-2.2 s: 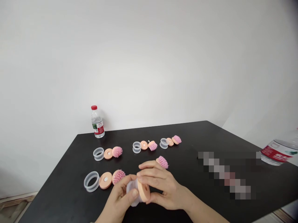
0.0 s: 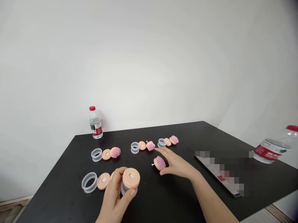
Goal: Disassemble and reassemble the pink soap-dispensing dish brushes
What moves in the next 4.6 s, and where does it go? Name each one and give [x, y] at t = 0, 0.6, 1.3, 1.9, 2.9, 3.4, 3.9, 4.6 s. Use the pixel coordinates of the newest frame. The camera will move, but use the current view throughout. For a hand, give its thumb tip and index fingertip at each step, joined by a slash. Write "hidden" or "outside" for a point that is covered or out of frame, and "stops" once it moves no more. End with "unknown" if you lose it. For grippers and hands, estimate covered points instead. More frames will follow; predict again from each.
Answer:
clear plastic brush reservoir: [127, 188] [131, 178] [133, 179] [132, 181] [131, 184] [130, 184] [131, 185] [130, 182]
round peach brush cap: [131, 177] [125, 168] [125, 177] [125, 180] [124, 186] [124, 186] [125, 187] [125, 184]
pink bristle brush head: [159, 163] [157, 158] [144, 180] [143, 180] [143, 182] [141, 182] [142, 185] [141, 180]
left hand: [134, 182]/[130, 172] [123, 167]/[128, 161] [132, 180]/[130, 171] [135, 186]/[131, 170] [138, 191]/[135, 177] [139, 191]/[135, 177] [141, 191]/[138, 180] [137, 182]/[137, 177]
right hand: [160, 171]/[154, 150] [154, 165]/[152, 155] [142, 198]/[139, 170] [142, 201]/[140, 171] [143, 204]/[138, 173] [141, 203]/[137, 173] [142, 199]/[137, 180] [139, 198]/[136, 166]

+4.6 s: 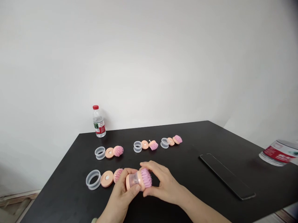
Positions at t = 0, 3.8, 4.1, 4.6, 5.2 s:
clear plastic brush reservoir: [134, 181] [159, 126] stops
round peach brush cap: [128, 182] [159, 128] stops
pink bristle brush head: [145, 178] [159, 122] stops
clear plastic brush reservoir: [93, 179] [93, 179] [93, 178] [93, 178] [119, 169]
pink bristle brush head: [118, 175] [118, 177] [131, 160] [136, 160] [134, 164]
left hand: [140, 180]/[140, 176] [155, 220]/outside [109, 169]/[106, 157] [91, 186]/[95, 175] [123, 174]/[123, 163]
right hand: [142, 197]/[140, 165] [120, 190]/[113, 170] [129, 165]/[130, 156] [132, 164]/[135, 156] [130, 171]/[133, 154]

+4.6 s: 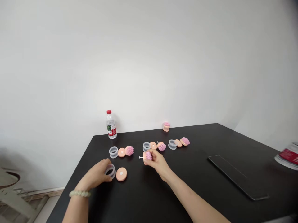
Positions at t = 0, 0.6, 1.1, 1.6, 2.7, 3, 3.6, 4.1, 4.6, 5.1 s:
clear plastic brush reservoir: [110, 172] [133, 165] [132, 168] [133, 170] [136, 173] [137, 173] [139, 180] [138, 171] [137, 170] [139, 178]
pink bristle brush head: [147, 157] [147, 158] [142, 164] [143, 168] [145, 176] [145, 169] [147, 173] [146, 166] [146, 167] [149, 175]
left hand: [109, 178]/[112, 170] [136, 169]/[136, 160] [143, 171]/[138, 161] [144, 180]/[140, 167] unknown
right hand: [143, 161]/[145, 154] [144, 165]/[145, 151] [137, 171]/[139, 155] [140, 178]/[137, 161] [143, 193]/[137, 168] [145, 180]/[140, 161] [145, 186]/[142, 166] [142, 173]/[143, 157] [145, 174]/[143, 163] [148, 179]/[145, 176]

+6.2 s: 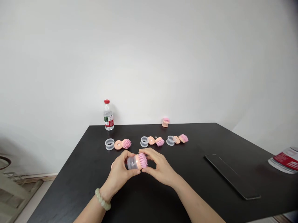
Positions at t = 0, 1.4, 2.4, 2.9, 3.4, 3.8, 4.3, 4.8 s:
clear plastic brush reservoir: [132, 163] [127, 154] [131, 156] [132, 157] [134, 157] [133, 156] [138, 156] [139, 158]
round peach brush cap: [112, 165] [142, 152] [139, 158] [139, 160] [141, 159] [139, 157] [143, 156] [146, 158]
pink bristle brush head: [142, 161] [119, 148] [123, 154] [124, 155] [125, 155] [125, 154] [128, 153] [130, 158]
left hand: [140, 170]/[136, 160] [125, 155]/[124, 145] [133, 158]/[129, 145] [135, 160]/[131, 149] [136, 160]/[131, 147] [136, 161]/[131, 148] [131, 158]/[128, 143] [134, 167]/[125, 139]
right hand: [142, 171]/[139, 151] [140, 158]/[139, 146] [132, 168]/[137, 152] [132, 167]/[138, 154] [139, 161]/[136, 150] [134, 161]/[134, 157] [138, 156]/[137, 157] [142, 153]/[140, 160]

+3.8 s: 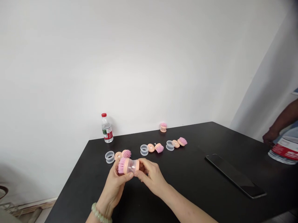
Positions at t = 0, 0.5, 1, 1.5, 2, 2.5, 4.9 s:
clear plastic brush reservoir: [132, 167] [136, 166] [138, 168] [136, 167] [137, 166] [139, 169] [156, 129]
round peach brush cap: [137, 167] [141, 166] [143, 167] [142, 167] [142, 166] hidden [156, 131]
pink bristle brush head: [123, 165] [126, 164] [128, 169] [126, 167] [127, 167] [130, 168] [156, 126]
left hand: [135, 171]/[129, 159] [130, 169]/[127, 154] [132, 177]/[123, 150] [130, 172]/[125, 152] [133, 170]/[125, 154] [133, 169]/[121, 151] unknown
right hand: [133, 172]/[134, 167] [136, 166]/[137, 167] [140, 163]/[140, 170] [138, 167]/[140, 168] [138, 161]/[139, 169] [135, 174]/[130, 161] [179, 150]/[173, 142]

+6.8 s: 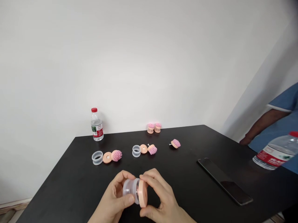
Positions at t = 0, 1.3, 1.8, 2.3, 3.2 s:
clear plastic brush reservoir: [131, 191] [134, 196] [132, 192] [135, 188] [144, 190]
round peach brush cap: [143, 193] [144, 195] [141, 189] [144, 188] [151, 195]
left hand: [136, 196]/[134, 182] [146, 215]/[138, 187] [141, 202]/[136, 185] [139, 195]/[139, 179] [139, 204]/[151, 202]
right hand: [143, 222]/[139, 179] outside/[142, 184] [146, 218]/[139, 193] [142, 200]/[140, 186] [144, 179]/[144, 197]

